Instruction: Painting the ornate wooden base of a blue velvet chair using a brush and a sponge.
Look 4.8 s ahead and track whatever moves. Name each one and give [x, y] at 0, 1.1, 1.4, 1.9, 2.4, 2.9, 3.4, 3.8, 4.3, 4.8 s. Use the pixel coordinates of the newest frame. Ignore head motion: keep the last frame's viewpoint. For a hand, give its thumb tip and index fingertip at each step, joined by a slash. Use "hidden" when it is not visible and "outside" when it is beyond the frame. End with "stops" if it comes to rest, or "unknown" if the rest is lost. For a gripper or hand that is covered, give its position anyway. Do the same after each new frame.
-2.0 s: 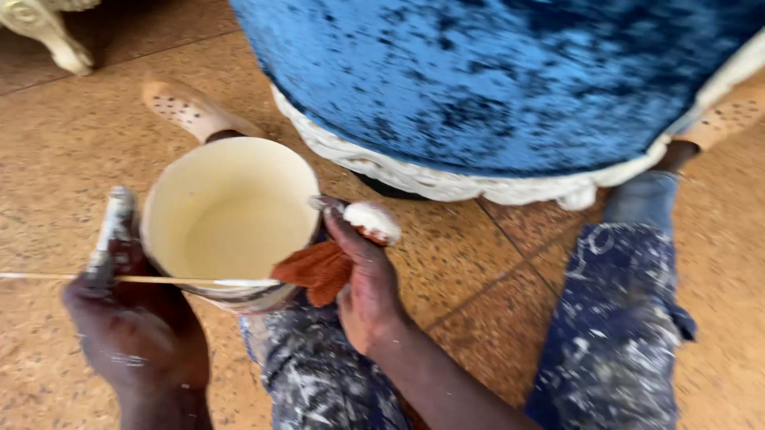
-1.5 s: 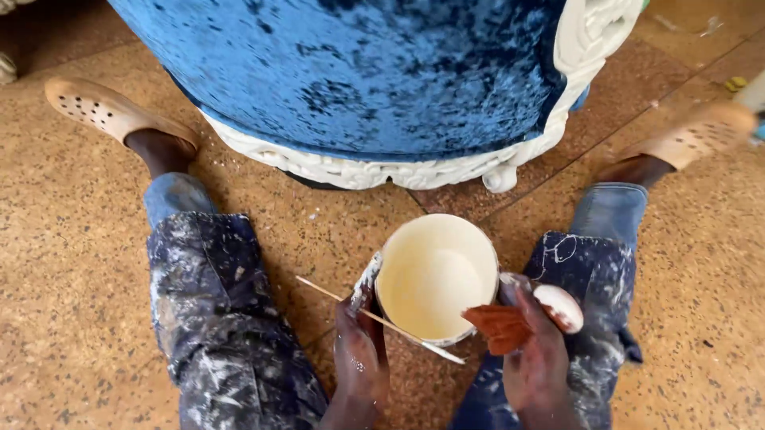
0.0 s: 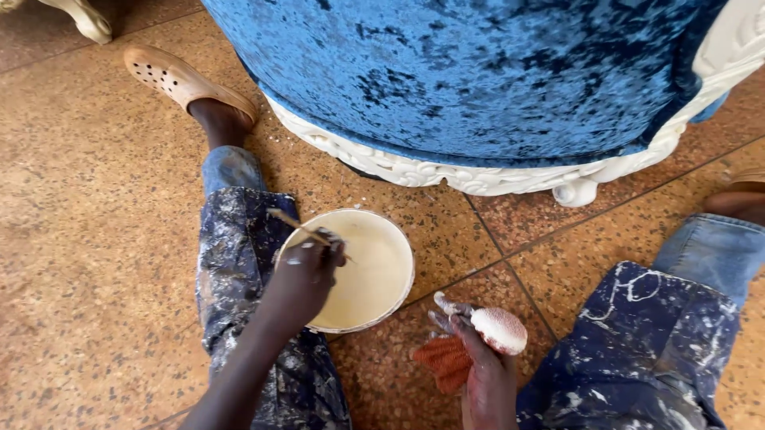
thin wooden paintbrush: [308, 233] [528, 268] [551, 245] [574, 249] [545, 239] [596, 237] [588, 254] [587, 258] [600, 255] [594, 270]
sponge wrapped in orange cloth: [480, 343] [599, 270] [599, 262] [596, 257] [602, 264] [599, 263] [606, 270] [623, 275] [607, 268] [624, 275]
left hand: [337, 254]/[341, 258] [564, 224]/[563, 211] [568, 208]/[559, 193] [594, 205]/[580, 184] [574, 199]/[571, 196] [585, 251]/[568, 189] [588, 226]/[584, 197] [603, 221]/[587, 201] [612, 218]/[600, 194] [607, 252]/[585, 219]
right hand: [462, 322]/[445, 315] [577, 251]/[579, 241] [569, 237]/[572, 229] [563, 256]/[563, 240] [568, 248]/[571, 232] [571, 267]/[567, 244] [591, 266]/[574, 245] [587, 259]/[595, 248] [596, 259]/[580, 244] [602, 257]/[598, 244]

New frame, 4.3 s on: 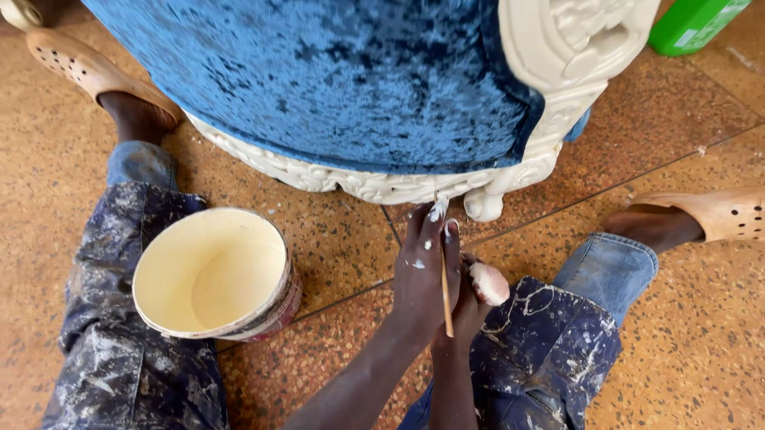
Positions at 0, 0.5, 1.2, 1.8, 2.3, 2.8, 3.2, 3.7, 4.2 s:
thin wooden paintbrush: [443, 263] [443, 278] [393, 251] [113, 233] [133, 228] [155, 285] [321, 226] [331, 226] [336, 229]
sponge wrapped in orange cloth: [485, 284] [494, 291] [472, 293] [396, 290] [326, 293] [342, 301] [426, 284] [428, 260] [429, 260]
left hand: [451, 227]/[451, 205] [454, 261]/[440, 228] [409, 214]/[409, 197] [199, 250]/[212, 256] [170, 248]/[186, 244] [186, 270]/[213, 263] [363, 196]/[366, 195] [371, 190]/[375, 193] [372, 195]/[373, 196]
right hand: [476, 275]/[464, 260] [475, 272]/[477, 260] [459, 269]/[467, 267] [378, 271]/[377, 260] [305, 279]/[317, 261] [331, 286]/[330, 273] [410, 257]/[413, 252] [410, 235]/[418, 228] [409, 229]/[425, 239]

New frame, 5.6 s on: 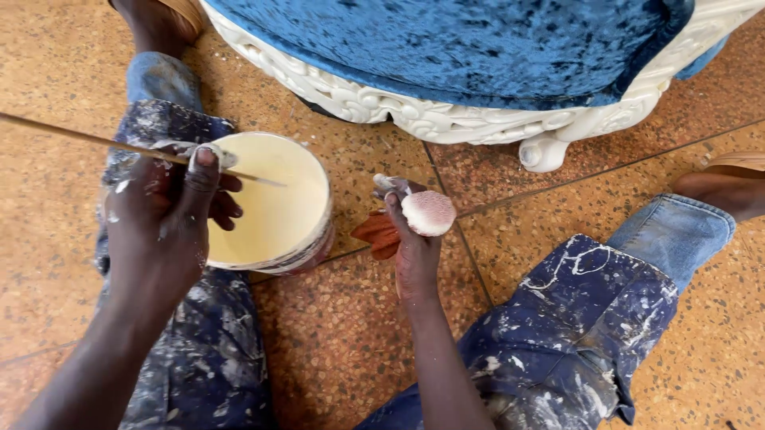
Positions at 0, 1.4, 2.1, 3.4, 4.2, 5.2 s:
thin wooden paintbrush: [149, 153] [382, 170] [424, 166] [234, 158] [119, 203] [415, 176]
sponge wrapped in orange cloth: [414, 220] [501, 213] [514, 222] [388, 236] [424, 225] [509, 229]
left hand: [207, 159]/[212, 173] [430, 145]/[433, 134] [461, 144]/[457, 120] [263, 208]/[256, 189] [73, 206]/[102, 207] [451, 149]/[447, 131]
right hand: [390, 203]/[392, 183] [471, 189]/[497, 179] [495, 187]/[496, 194] [353, 213]/[382, 188] [401, 207]/[404, 189] [494, 207]/[494, 189]

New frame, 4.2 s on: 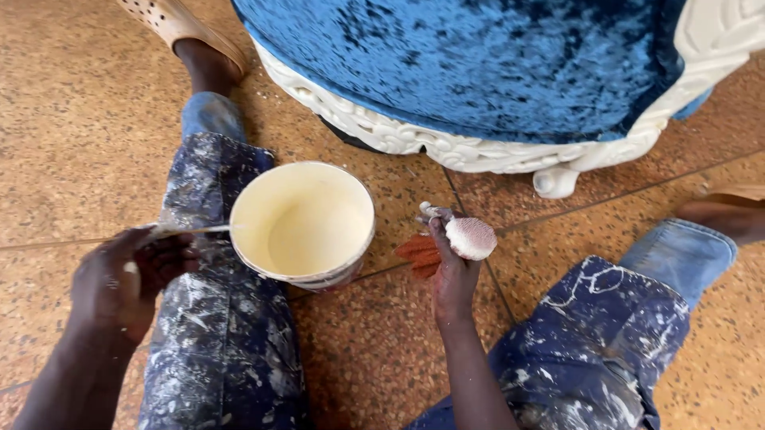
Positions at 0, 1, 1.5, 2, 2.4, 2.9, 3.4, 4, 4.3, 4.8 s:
thin wooden paintbrush: [179, 229] [450, 199] [446, 185] [473, 192] [489, 205] [464, 214] [471, 196] [477, 212] [484, 209] [467, 216]
sponge wrapped in orange cloth: [457, 244] [536, 246] [526, 244] [521, 241] [529, 230] [527, 229] [520, 229] [531, 229] stops
left hand: [142, 232]/[165, 233] [483, 175]/[478, 159] [473, 168]/[470, 155] [492, 172]/[487, 148] [491, 199]/[481, 152] [483, 185]/[484, 158] [495, 172]/[496, 149] [505, 177]/[503, 157] [509, 177]/[508, 159] [491, 179]/[489, 148]
right hand: [436, 228]/[436, 211] [522, 226]/[519, 210] [513, 223]/[505, 209] [499, 223]/[512, 212] [499, 217]/[518, 203] [501, 206]/[514, 201] [500, 211]/[518, 203] [508, 206]/[520, 196] stops

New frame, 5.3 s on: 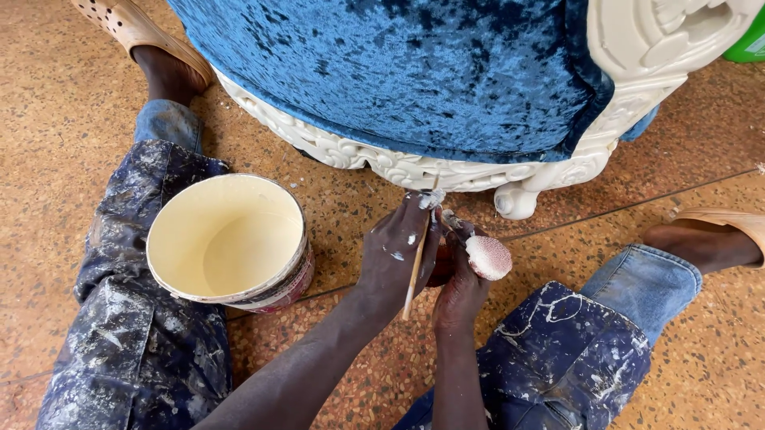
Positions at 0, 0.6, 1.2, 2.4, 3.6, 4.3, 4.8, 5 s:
thin wooden paintbrush: [421, 248] [421, 250] [279, 221] [144, 225] [454, 235] [470, 255] [480, 250] [473, 249]
sponge wrapped in orange cloth: [477, 259] [479, 262] [438, 270] [462, 271] [537, 268] [533, 266] stops
left hand: [433, 219]/[436, 193] [431, 218]/[430, 196] [298, 230]/[294, 242] [133, 220]/[168, 220] [497, 203]/[500, 206] [493, 214]/[496, 192] [500, 213]/[495, 193] [492, 211]/[490, 194]
right hand: [452, 232]/[474, 232] [461, 236]/[471, 241] [412, 244]/[425, 239] [447, 252]/[459, 236] [511, 242]/[525, 242] [510, 237]/[524, 243] [507, 237]/[520, 233] [508, 234]/[521, 236]

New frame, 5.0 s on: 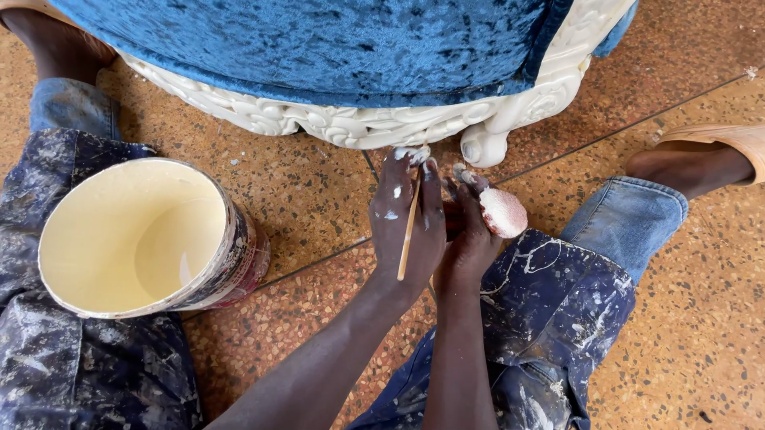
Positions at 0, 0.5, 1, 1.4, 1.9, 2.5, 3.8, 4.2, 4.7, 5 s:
thin wooden paintbrush: [412, 213] [423, 206] [403, 208] [432, 221] [420, 219] [448, 221] [455, 211] [452, 223] [461, 223] [459, 222]
sponge wrapped in orange cloth: [494, 215] [492, 216] [490, 222] [491, 220] [495, 224] [506, 227] [510, 230] [508, 233] [508, 230] [505, 228]
left hand: [428, 167]/[424, 147] [430, 170]/[424, 137] [416, 173]/[414, 156] [399, 207]/[427, 171] [397, 216]/[428, 173] [453, 195]/[466, 170] [451, 176]/[459, 155] [463, 195]/[469, 176] stops
right hand: [461, 189]/[478, 189] [462, 185]/[481, 187] [463, 186]/[485, 183] [464, 189]/[485, 182] [473, 196]/[490, 189] [473, 191]/[491, 190] [478, 206]/[489, 201] [475, 202]/[490, 202] [472, 201]/[485, 197] [480, 210]/[493, 194]

